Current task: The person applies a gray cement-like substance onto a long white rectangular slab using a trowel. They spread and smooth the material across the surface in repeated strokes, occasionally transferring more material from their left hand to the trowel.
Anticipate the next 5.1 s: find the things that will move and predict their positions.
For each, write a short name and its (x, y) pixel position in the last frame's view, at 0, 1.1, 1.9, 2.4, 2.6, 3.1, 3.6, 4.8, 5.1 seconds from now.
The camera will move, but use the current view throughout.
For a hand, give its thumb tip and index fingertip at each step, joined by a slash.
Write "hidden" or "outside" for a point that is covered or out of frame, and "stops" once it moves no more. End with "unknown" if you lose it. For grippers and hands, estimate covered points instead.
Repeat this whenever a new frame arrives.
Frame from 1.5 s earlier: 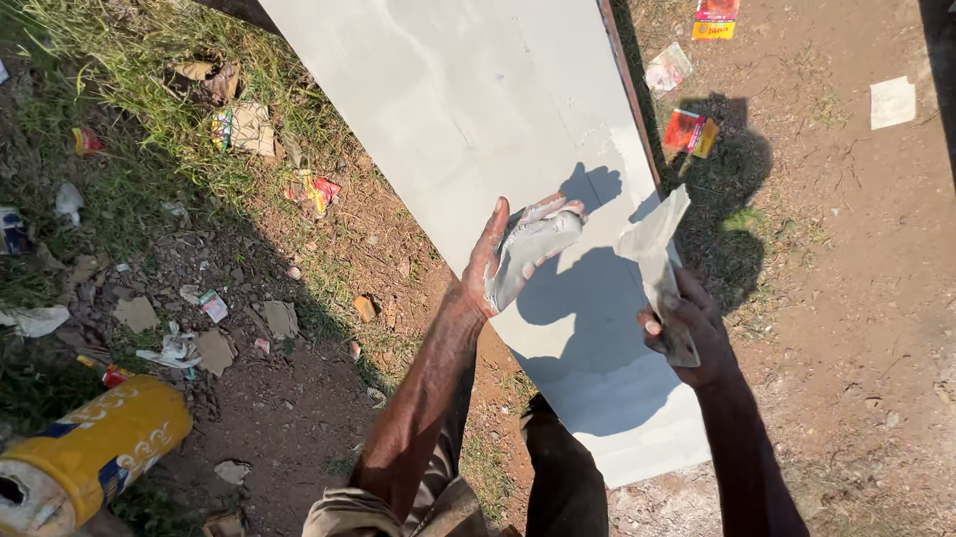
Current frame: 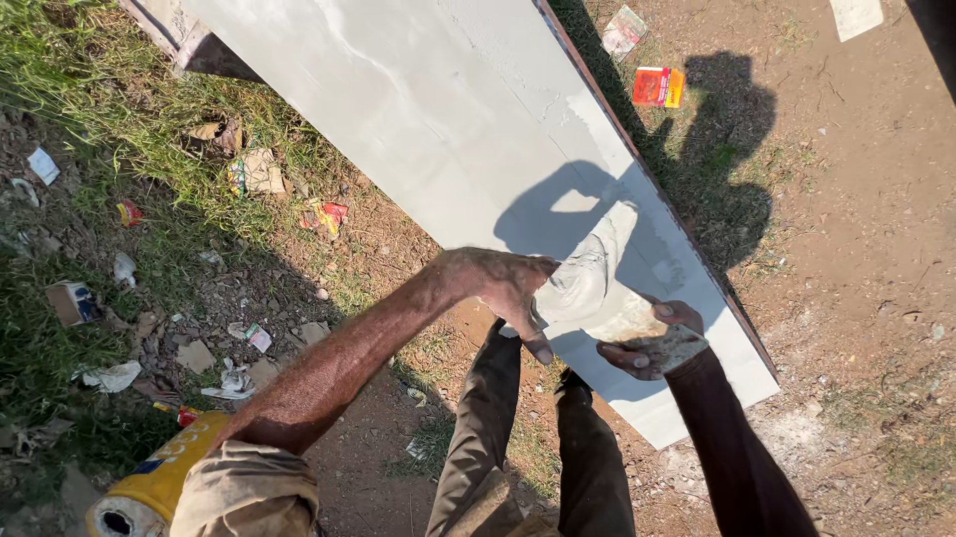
wide metal putty trowel: (615, 298) (559, 286) (597, 142) (573, 120) (566, 121) (671, 241) (707, 288) (604, 173) outside
lump of gray putty: (574, 289) (535, 251) (511, 366) (525, 366) (522, 363) (553, 381) (598, 361) (462, 189) (425, 242)
left hand: (530, 358)/(556, 276) (505, 199)/(542, 202) (490, 326)/(523, 320) (499, 324)/(535, 316) (499, 321)/(532, 314) (534, 341)/(566, 336) (585, 322)/(607, 323) (417, 162)/(468, 126) (388, 212)/(425, 194)
right hand: (673, 309)/(598, 294) (577, 324)/(573, 270) (602, 185)/(603, 138) (583, 167)/(584, 110) (581, 169)/(577, 119) (666, 278)/(672, 241) (703, 323)/(710, 289) (619, 186)/(595, 158) outside

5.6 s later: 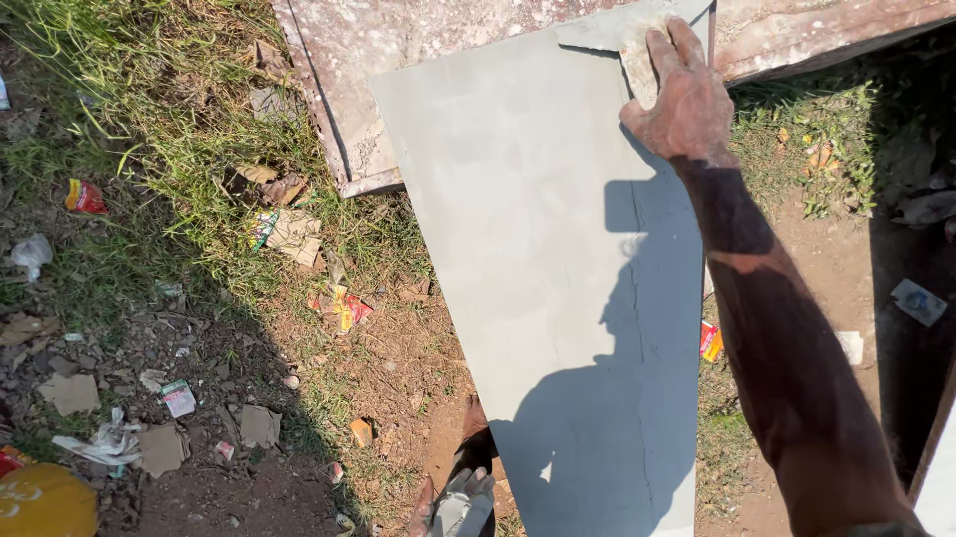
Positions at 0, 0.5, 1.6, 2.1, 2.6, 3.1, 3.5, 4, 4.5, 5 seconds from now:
wide metal putty trowel: (639, 42) (638, 62) (617, 441) (658, 72) (638, 46) (650, 215) (655, 389) (661, 513) outside outside
lump of gray putty: (462, 510) (464, 519) (581, 404) (479, 482) (462, 521) (480, 525) outside outside outside outside
left hand: (425, 470)/(466, 456) (434, 461)/(473, 452) (533, 364)/(587, 331) (448, 435)/(491, 425) (428, 478)/(469, 471) (453, 474)/(496, 462) outside outside outside outside
right hand: (634, 110)/(661, 34) (637, 131)/(661, 59) (622, 511)/(627, 438) (647, 145)/(686, 70) (633, 113)/(661, 35) (645, 263)/(665, 208) (650, 433)/(666, 391) outside/(664, 519) outside outside

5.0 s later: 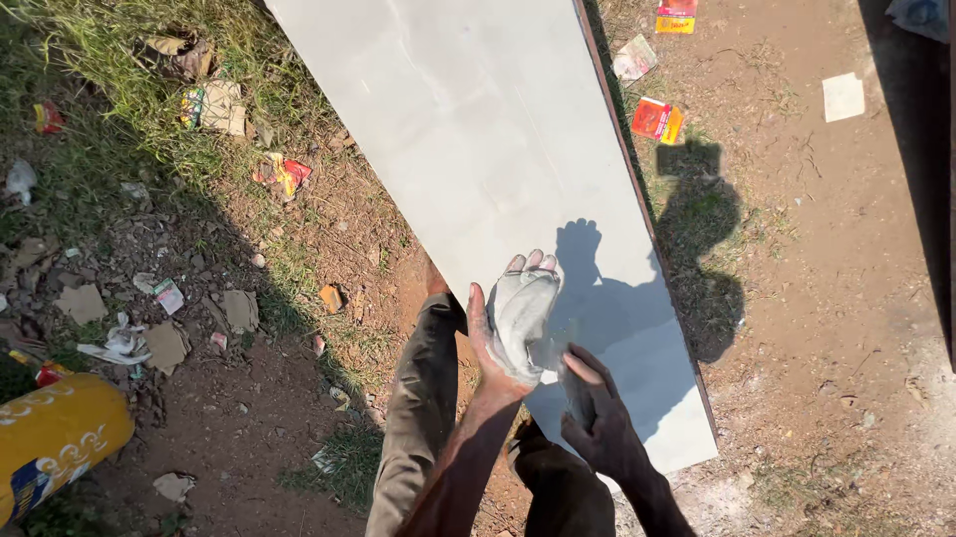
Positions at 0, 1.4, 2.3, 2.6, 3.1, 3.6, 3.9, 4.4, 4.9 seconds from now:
wide metal putty trowel: (563, 370) hidden (666, 382) (686, 452) outside outside outside outside outside
lump of gray putty: (521, 321) (377, 308) (502, 399) (543, 425) outside outside outside outside outside
left hand: (470, 281)/(528, 253) (341, 279)/(391, 266) (475, 358)/(513, 353) (515, 373)/(564, 367) outside outside outside outside outside

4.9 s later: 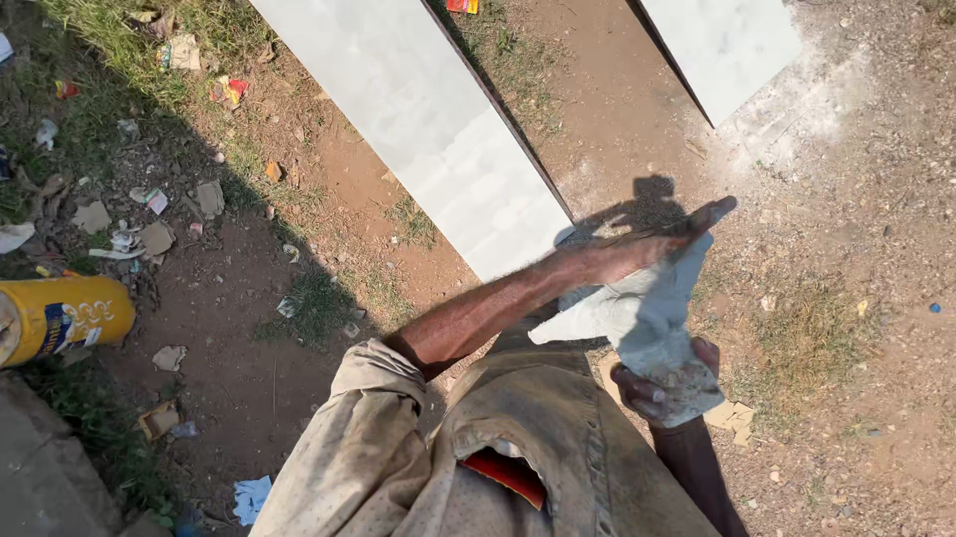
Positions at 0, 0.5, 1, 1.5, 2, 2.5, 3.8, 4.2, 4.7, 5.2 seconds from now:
wide metal putty trowel: (650, 336) (709, 111) outside outside (669, 27) (469, 17) (528, 171) (538, 229) stops
lump of gray putty: (635, 303) (697, 67) outside (626, 21) (700, 91) (524, 28) (627, 116) (593, 98) (593, 108) (591, 110)
left hand: (678, 231)/(692, 218) outside outside (604, 88)/(574, 44) (719, 136)/(616, 125) (532, 88)/(474, 68) (640, 145)/(621, 152) (606, 121)/(579, 121) (608, 131)/(579, 128) (609, 133)/(579, 128)
right hand: (702, 332)/(642, 319) (770, 88)/(677, 125) outside outside outside/(669, 18) outside (527, 151)/(527, 173) (528, 205)/(535, 232) (530, 211)/(539, 238) (536, 210)/(541, 239)

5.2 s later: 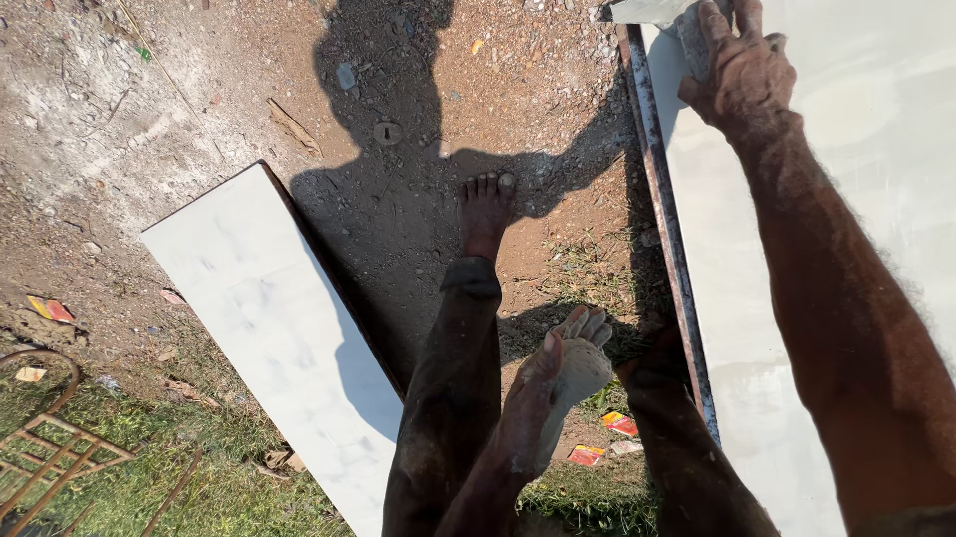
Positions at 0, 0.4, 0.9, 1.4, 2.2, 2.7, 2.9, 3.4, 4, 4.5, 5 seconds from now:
wide metal putty trowel: (687, 21) (710, 109) (672, 316) (688, 370) (701, 9) (726, 147) (727, 228) (719, 353) (802, 484) outside (810, 446)
lump of gray putty: (571, 388) (556, 377) (563, 355) (596, 337) (529, 353) (542, 359) (547, 368) (558, 387) (727, 450) outside (784, 408)
left hand: (543, 333)/(580, 316) (531, 332)/(568, 316) (512, 297)/(575, 298) (563, 315)/(605, 278) (484, 309)/(552, 288) (493, 315)/(554, 284) (505, 324)/(558, 293) (536, 345)/(573, 317) (726, 439)/(741, 396) (837, 410)/(847, 376) (752, 349)/(828, 291)
right hand: (680, 96)/(710, 3) (678, 182)/(713, 114) (657, 388)/(688, 326) (663, 470)/(661, 396) (692, 95)/(721, 0) (717, 214)/(725, 153) (707, 290)/(731, 230) (697, 395)/(721, 357) outside/(801, 477) outside (790, 520)/(840, 454)

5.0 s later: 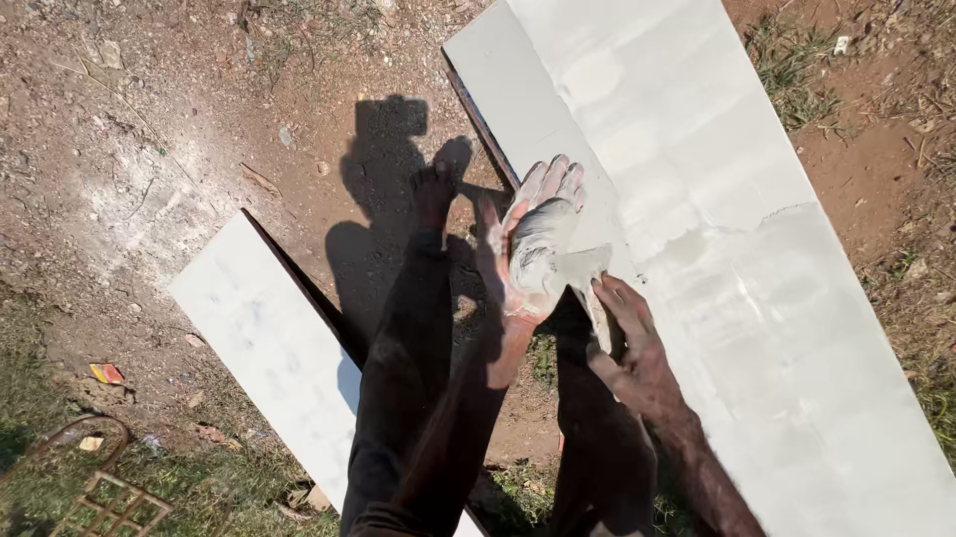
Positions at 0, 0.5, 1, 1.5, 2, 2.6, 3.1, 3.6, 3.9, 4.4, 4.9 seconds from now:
wide metal putty trowel: (586, 283) (565, 214) (565, 10) (562, 3) (626, 125) (581, 280) (626, 167) (623, 131) (662, 239) (617, 293) (585, 268)
lump of gray putty: (539, 248) (461, 176) (453, 258) (455, 245) (470, 261) (540, 272) (611, 144) (612, 132) (602, 194) (584, 299) (509, 248)
left hand: (483, 200)/(550, 168) (391, 133)/(477, 116) (436, 207)/(475, 216) (432, 194)/(479, 204) (445, 218)/(487, 220) (502, 235)/(562, 230) (457, 244)/(469, 213) (457, 220)/(486, 209) (479, 235)/(504, 225) (555, 239)/(588, 256) (446, 199)/(515, 170)
right hand: (593, 347)/(599, 280) (585, 253)/(571, 200) (580, 54)/outside (579, 53)/outside (620, 180)/(633, 130) (614, 319)/(594, 289) (631, 227)/(628, 176) (637, 175)/(623, 136) (660, 284)/(659, 246) (626, 359)/(638, 294) (605, 320)/(603, 265)

